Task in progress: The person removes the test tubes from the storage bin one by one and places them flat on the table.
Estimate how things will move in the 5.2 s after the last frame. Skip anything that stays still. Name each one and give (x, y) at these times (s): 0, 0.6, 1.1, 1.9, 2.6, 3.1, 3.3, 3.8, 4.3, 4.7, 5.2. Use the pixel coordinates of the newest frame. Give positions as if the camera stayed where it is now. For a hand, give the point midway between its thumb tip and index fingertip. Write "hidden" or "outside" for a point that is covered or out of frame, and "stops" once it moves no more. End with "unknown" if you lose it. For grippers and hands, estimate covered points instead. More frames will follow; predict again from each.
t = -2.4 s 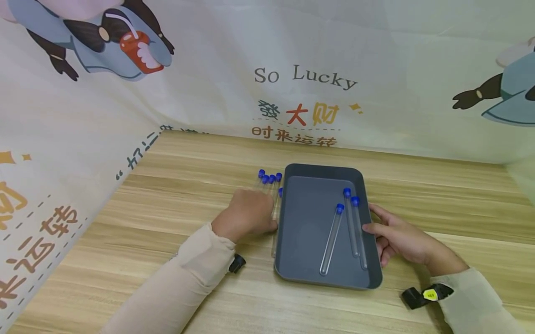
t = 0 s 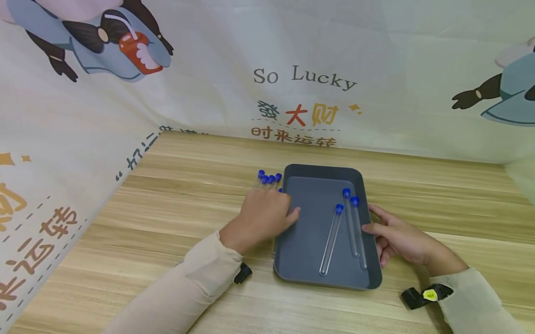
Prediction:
clear test tube with blue cap: (331, 240) (331, 240) (331, 240) (331, 240) (331, 240) (330, 240) (330, 240) (325, 239) (321, 238) (317, 232) (306, 215)
left hand: (281, 210) (281, 210) (288, 217) (301, 235) (305, 249) (307, 256) (307, 255) (302, 254) (297, 252) (295, 244) (288, 230)

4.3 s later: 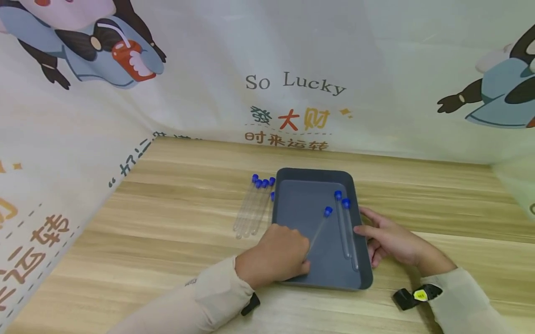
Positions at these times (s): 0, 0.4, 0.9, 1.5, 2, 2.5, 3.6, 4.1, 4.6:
clear test tube with blue cap: (314, 240) (311, 234) (300, 218) (284, 204) (266, 195) (251, 196) (241, 196) stops
left hand: (291, 255) (289, 247) (282, 233) (267, 218) (253, 206) (243, 204) (234, 205) (230, 206) (232, 210)

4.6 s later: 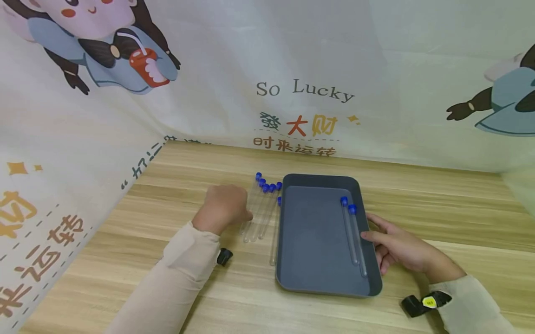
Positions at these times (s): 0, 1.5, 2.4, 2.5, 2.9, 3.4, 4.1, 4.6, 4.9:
left hand: (240, 213) (242, 205) (262, 198) (264, 198) (276, 204) (299, 217) (318, 226) (325, 231) (335, 229)

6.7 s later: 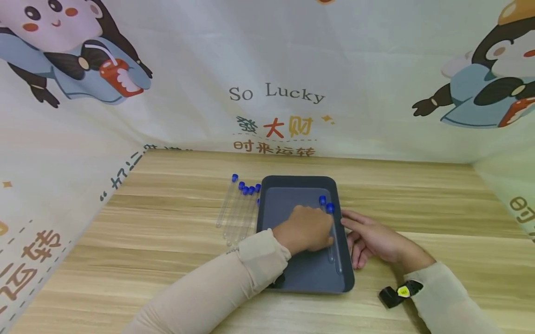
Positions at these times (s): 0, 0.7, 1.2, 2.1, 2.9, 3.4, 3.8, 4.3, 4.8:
clear test tube with blue cap: (327, 231) (324, 230) (319, 229) (319, 225) (316, 215) (305, 212) (298, 208) (285, 206) (272, 209)
left hand: (317, 231) (315, 231) (311, 233) (309, 229) (302, 225) (289, 220) (283, 218) (269, 218) (259, 220)

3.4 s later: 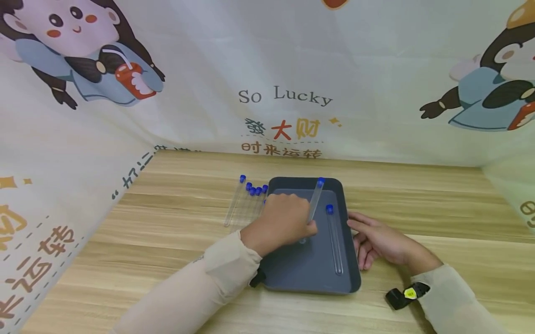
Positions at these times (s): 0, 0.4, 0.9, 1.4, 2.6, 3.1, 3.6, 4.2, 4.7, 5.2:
clear test tube with blue cap: (312, 212) (306, 208) (292, 208) (276, 210) (252, 208) (239, 207) (228, 204) (225, 207) (221, 209) (222, 212)
left hand: (296, 220) (290, 218) (277, 218) (266, 220) (242, 213) (232, 213) (222, 211) (219, 213) stops

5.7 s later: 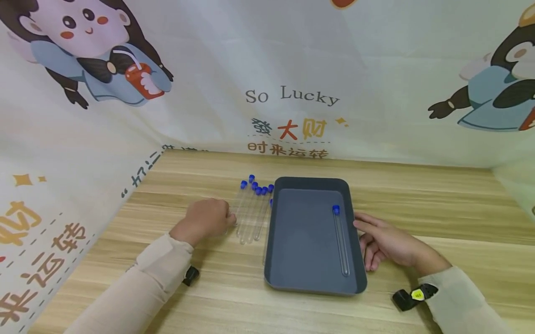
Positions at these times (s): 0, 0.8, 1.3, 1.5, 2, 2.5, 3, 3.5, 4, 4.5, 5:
left hand: (223, 216) (222, 213) (231, 210) (236, 209) (252, 211) (268, 210) (280, 211) (293, 214) (308, 215) (323, 217) (327, 222)

